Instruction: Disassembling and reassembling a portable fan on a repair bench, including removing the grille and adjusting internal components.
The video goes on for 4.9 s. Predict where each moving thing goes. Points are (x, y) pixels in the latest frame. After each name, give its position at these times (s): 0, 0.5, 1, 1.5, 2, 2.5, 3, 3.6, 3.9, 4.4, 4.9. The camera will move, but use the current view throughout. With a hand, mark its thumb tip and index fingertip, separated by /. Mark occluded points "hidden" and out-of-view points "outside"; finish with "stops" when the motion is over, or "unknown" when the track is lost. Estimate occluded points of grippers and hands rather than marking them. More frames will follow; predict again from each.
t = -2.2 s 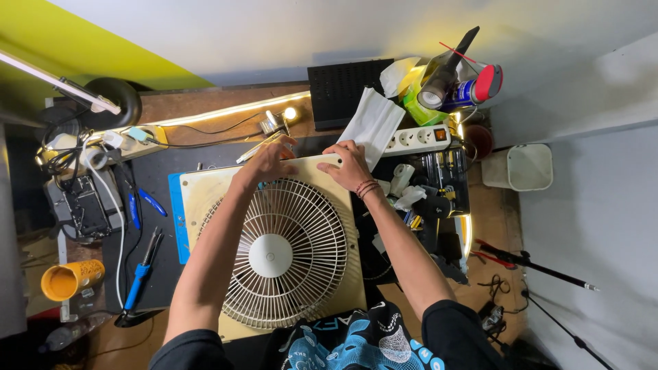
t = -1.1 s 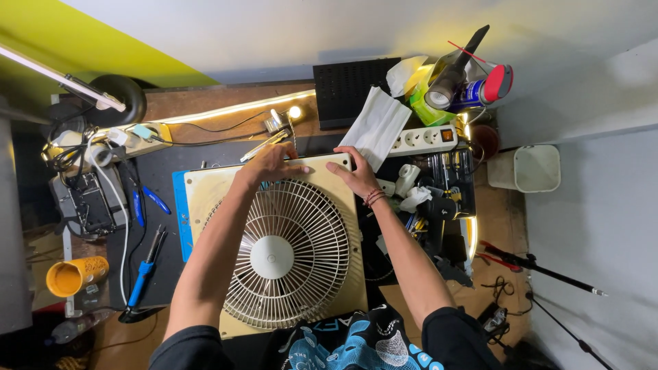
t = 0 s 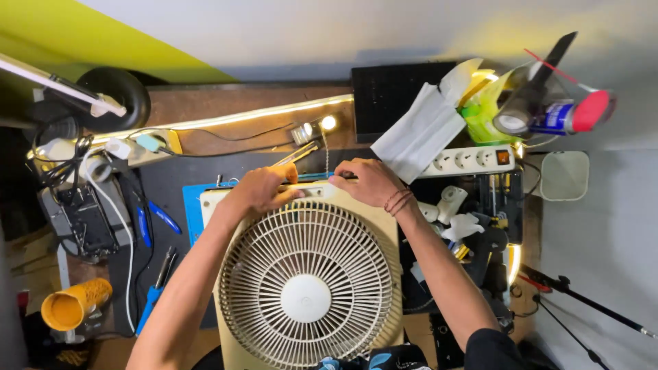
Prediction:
cream box fan: (305, 291) (286, 259) (294, 267) (302, 287) (316, 293) (318, 296) (320, 287) (316, 284) (314, 284) (316, 289) (321, 292)
white plug adapter: (450, 202) (450, 202) (450, 202) (450, 202) (450, 202) (450, 202) (450, 202) (451, 201) (451, 195) (470, 230) (417, 262)
left hand: (300, 195)/(292, 185) (289, 187)/(285, 181) (295, 186)/(279, 182) (326, 181)/(312, 182) (400, 172)/(367, 185) (400, 184)/(378, 187) (418, 251)/(412, 244) (414, 248)/(402, 256) (417, 246)/(400, 256) (412, 268)/(397, 263) (405, 271)/(404, 257)
right hand: (332, 179)/(335, 180) (321, 159)/(332, 171) (328, 149)/(350, 165) (376, 162)/(374, 175) (419, 245)/(414, 227) (421, 258)/(412, 240) (416, 281)/(407, 270) (474, 214)/(488, 206) (471, 219)/(479, 205) (497, 270)/(516, 244) (441, 285)/(451, 261)

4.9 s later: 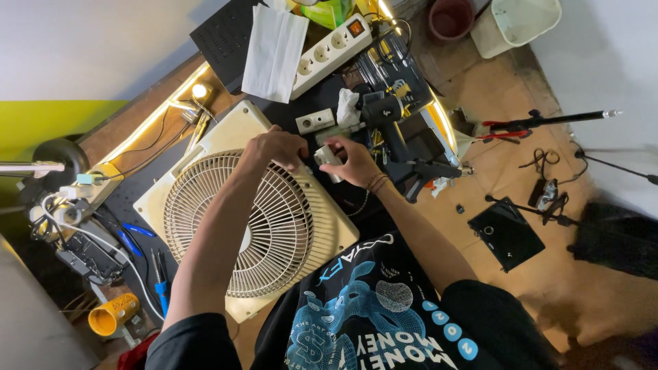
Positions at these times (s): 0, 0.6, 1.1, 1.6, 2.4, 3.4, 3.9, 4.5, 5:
white plug adapter: (328, 161) (318, 167) (317, 170) (318, 170) (323, 174) stops
black device with clear cap: (381, 111) (381, 111) (381, 111) (381, 111) (381, 111) (377, 110) (381, 109) (372, 104) (365, 106)
left hand: (289, 169)/(292, 160) (295, 177)/(300, 151) (293, 174)/(304, 150) (294, 172)/(313, 150) (313, 170)/(315, 157) stops
right hand: (321, 164)/(326, 141) (315, 171)/(312, 149) (311, 174)/(311, 153) (311, 177)/(317, 158) (347, 150)/(345, 139) (370, 129)/(380, 93) (377, 128)/(385, 100) (372, 103)/(383, 99) (366, 119)/(371, 109)

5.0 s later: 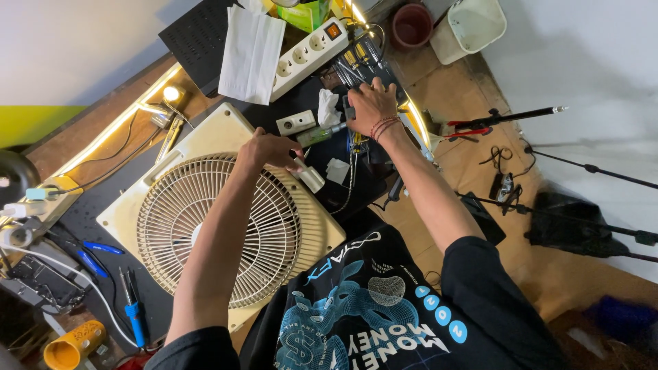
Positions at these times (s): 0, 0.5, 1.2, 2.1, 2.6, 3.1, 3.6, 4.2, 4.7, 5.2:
black device with clear cap: (350, 107) (349, 103) hidden (373, 107) stops
yellow-handled screwdriver: (357, 139) (357, 139) (350, 135) (343, 137) (343, 139) (335, 145) (329, 150) (324, 159) stops
right hand: (352, 120)/(356, 110) (366, 125)/(357, 121) (357, 125)/(351, 125) (359, 128)/(356, 120) (353, 131)/(353, 121) (336, 147)/(338, 141) (330, 155)/(335, 147) (328, 156)/(332, 161) (325, 154)/(333, 162) (326, 160)/(333, 166)

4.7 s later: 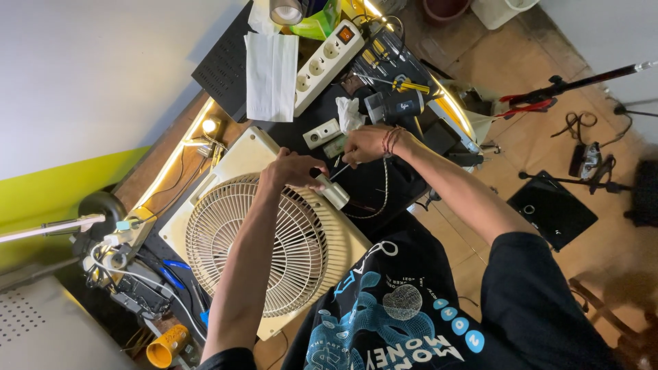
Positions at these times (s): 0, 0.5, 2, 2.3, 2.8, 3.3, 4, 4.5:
right hand: (346, 163)/(356, 170) (349, 170)/(357, 174) (346, 162)/(356, 166) (343, 163)/(345, 156) (343, 160)/(348, 158) (343, 163)/(349, 160) (345, 164)/(350, 170) (342, 163)/(351, 167)

